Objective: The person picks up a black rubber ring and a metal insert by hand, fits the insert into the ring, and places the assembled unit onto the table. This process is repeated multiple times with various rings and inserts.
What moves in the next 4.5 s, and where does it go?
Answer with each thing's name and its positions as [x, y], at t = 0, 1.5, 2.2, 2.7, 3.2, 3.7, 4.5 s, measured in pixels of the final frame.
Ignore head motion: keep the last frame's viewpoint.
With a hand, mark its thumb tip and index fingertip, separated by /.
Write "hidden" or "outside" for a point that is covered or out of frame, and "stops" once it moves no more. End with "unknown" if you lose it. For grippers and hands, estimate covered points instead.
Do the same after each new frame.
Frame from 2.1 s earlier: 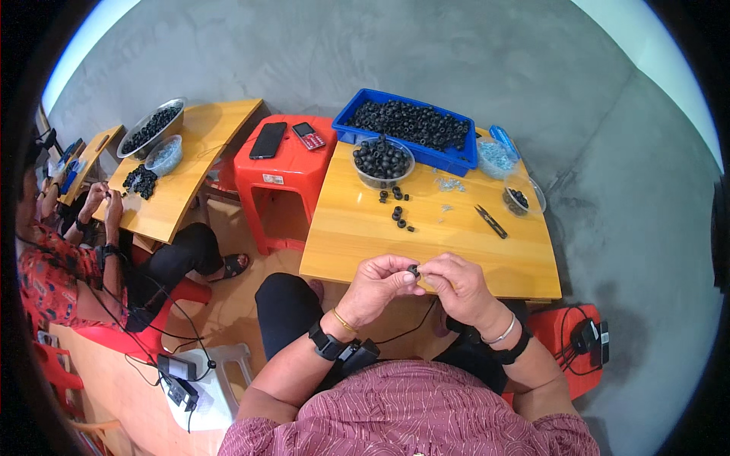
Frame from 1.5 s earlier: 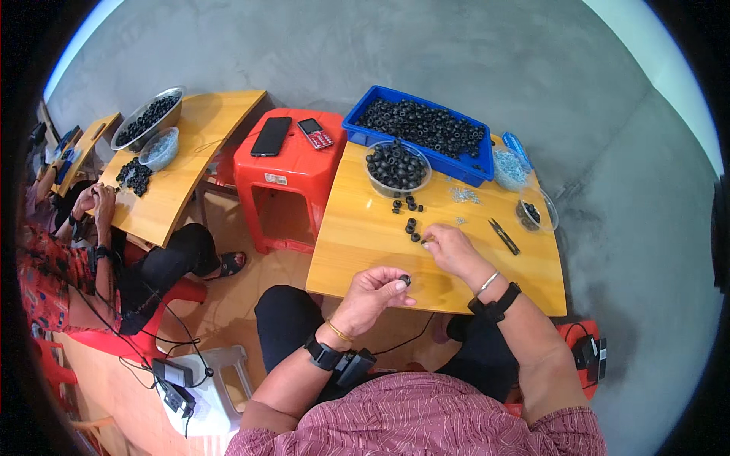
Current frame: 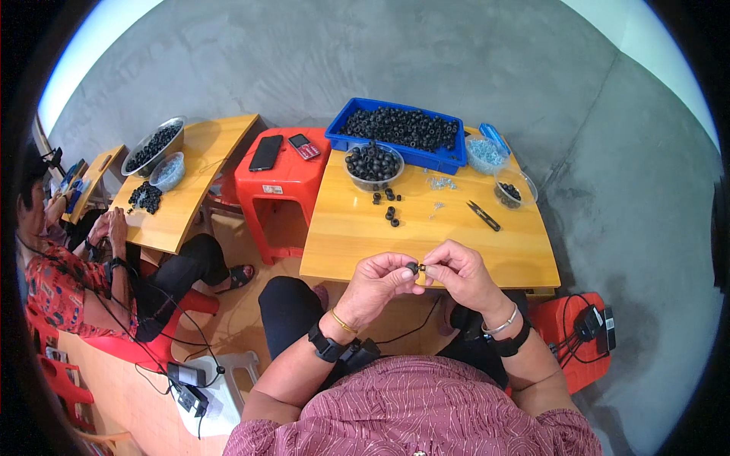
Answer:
black rubber ring: [412, 268] [419, 285] [417, 276] [420, 278] [418, 278] [416, 264] [416, 264]
small black insert: [422, 268] [423, 287] hidden hidden hidden hidden hidden
left hand: [407, 270]/[416, 263] [410, 281]/[418, 280] [414, 277]/[421, 281] [411, 275]/[420, 283] [410, 273]/[417, 280] [420, 280]/[421, 250] [421, 275]/[423, 255]
right hand: [428, 269]/[429, 267] [426, 290]/[420, 277] [422, 287]/[415, 268] [419, 290]/[416, 271] [415, 286]/[413, 271] [419, 273]/[420, 262] [420, 270]/[423, 265]

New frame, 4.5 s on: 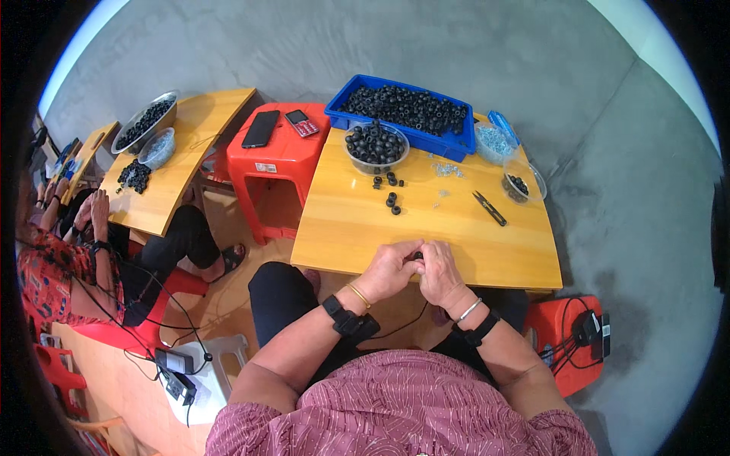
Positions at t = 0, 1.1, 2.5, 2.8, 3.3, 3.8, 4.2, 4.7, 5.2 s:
left hand: [421, 267]/[425, 246] [416, 256]/[415, 255] [409, 264]/[413, 260] [411, 263]/[411, 259] [408, 265]/[410, 262] stops
right hand: [420, 262]/[424, 257] [420, 258]/[426, 250] [423, 260]/[424, 261] [422, 261]/[422, 261] [422, 266]/[420, 265] [421, 267]/[419, 266] [420, 264]/[419, 261] [414, 260]/[418, 264] [414, 268]/[416, 270]

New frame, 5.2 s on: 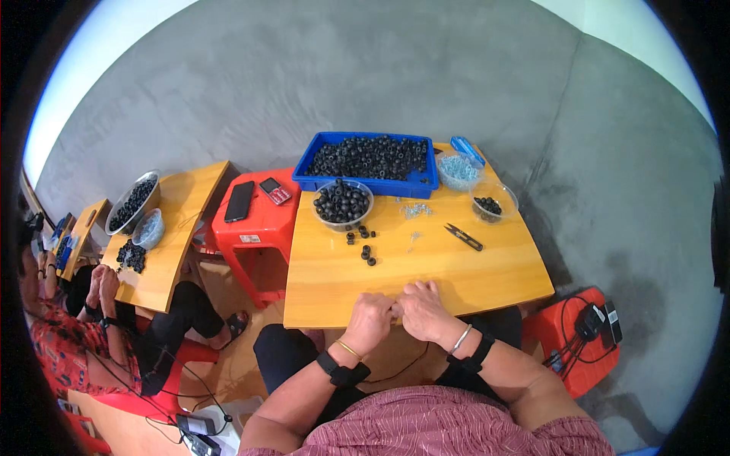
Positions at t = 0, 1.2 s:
left hand: [390, 311]/[391, 310] [385, 292]/[391, 288]
right hand: [400, 310]/[403, 312] [409, 293]/[414, 291]

